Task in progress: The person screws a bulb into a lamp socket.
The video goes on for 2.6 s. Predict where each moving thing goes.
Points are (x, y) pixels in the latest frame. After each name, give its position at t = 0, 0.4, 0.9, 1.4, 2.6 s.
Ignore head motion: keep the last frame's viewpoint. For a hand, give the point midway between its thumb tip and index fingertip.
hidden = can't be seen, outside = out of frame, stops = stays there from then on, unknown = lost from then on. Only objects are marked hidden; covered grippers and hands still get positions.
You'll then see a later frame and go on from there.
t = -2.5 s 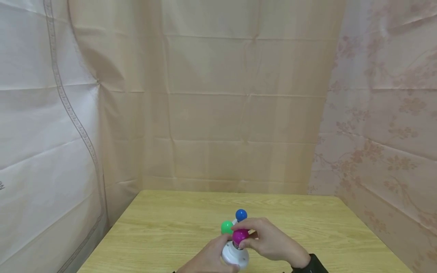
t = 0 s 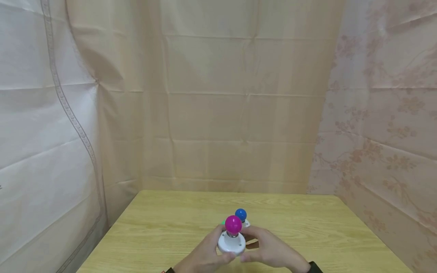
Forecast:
magenta light bulb: (234, 224) (235, 230) (235, 235) (235, 246) (234, 256)
white round lamp socket: (231, 243) (234, 247) (234, 250) (234, 260) (234, 269)
left hand: (235, 239) (238, 243) (240, 249) (241, 258) (241, 269)
right hand: (237, 244) (237, 246) (237, 250) (238, 263) outside

